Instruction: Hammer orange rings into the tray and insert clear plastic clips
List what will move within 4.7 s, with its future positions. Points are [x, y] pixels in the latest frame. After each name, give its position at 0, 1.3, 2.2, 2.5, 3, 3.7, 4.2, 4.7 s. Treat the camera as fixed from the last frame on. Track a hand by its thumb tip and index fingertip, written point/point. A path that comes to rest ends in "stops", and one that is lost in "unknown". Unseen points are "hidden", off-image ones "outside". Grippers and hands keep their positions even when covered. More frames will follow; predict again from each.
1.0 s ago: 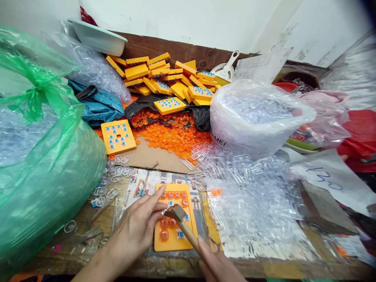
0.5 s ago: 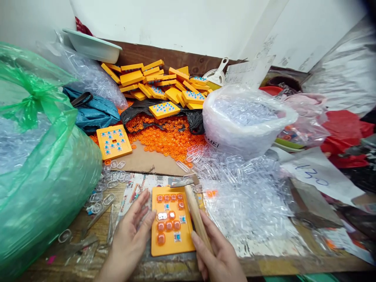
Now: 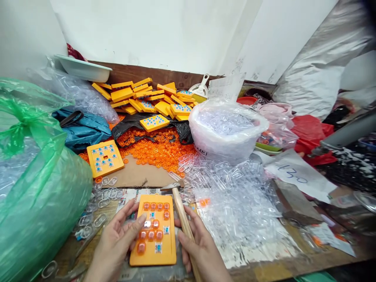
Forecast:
wooden-handled hammer: [182, 213] [188, 267] stops
yellow tray with orange rings: [154, 230] [157, 244] [159, 252] [153, 246] [160, 241] [156, 231] [164, 221] [171, 225]
long clear plastic clip: hidden [153, 233] [158, 244] [149, 229] [150, 224] [152, 229] [159, 214] [166, 214]
long clear plastic clip: hidden hidden hidden [183, 191] [193, 191] [170, 256] [174, 241] [178, 243]
left hand: [144, 211]/[134, 201] [152, 235]/[140, 207] [152, 241]/[135, 216] [146, 225]/[144, 218] [153, 254]/[150, 214] [176, 250]/[145, 220] [176, 234]/[155, 210] [180, 238]/[163, 207]
right hand: [179, 225]/[183, 208] [158, 233]/[154, 229] [159, 244]/[179, 224] [190, 203]/[182, 190] [204, 192]/[202, 183] [181, 243]/[187, 244] [207, 158]/[206, 153] unknown

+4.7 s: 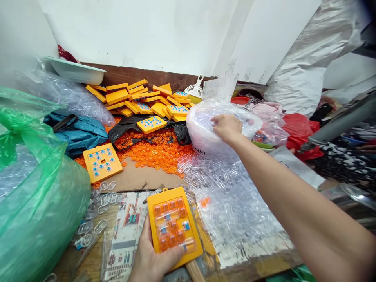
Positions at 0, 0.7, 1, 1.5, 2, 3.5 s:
yellow tray with orange rings: [174, 227] [177, 231] [180, 241] [179, 241] [167, 235] [173, 247]
long clear plastic clip: [168, 217] [171, 220] [173, 226] [174, 228] [160, 224] [170, 236]
long clear plastic clip: [182, 245] [187, 250] [190, 265] [189, 264] [178, 252] [183, 275]
small clear plastic cap: hidden [196, 226] [203, 244] [199, 238] [199, 211] [188, 248]
left hand: [185, 240]/[164, 209] [189, 246]/[166, 214] [194, 260]/[171, 220] [195, 261]/[170, 221] [183, 246]/[155, 216] [166, 236]/[153, 212]

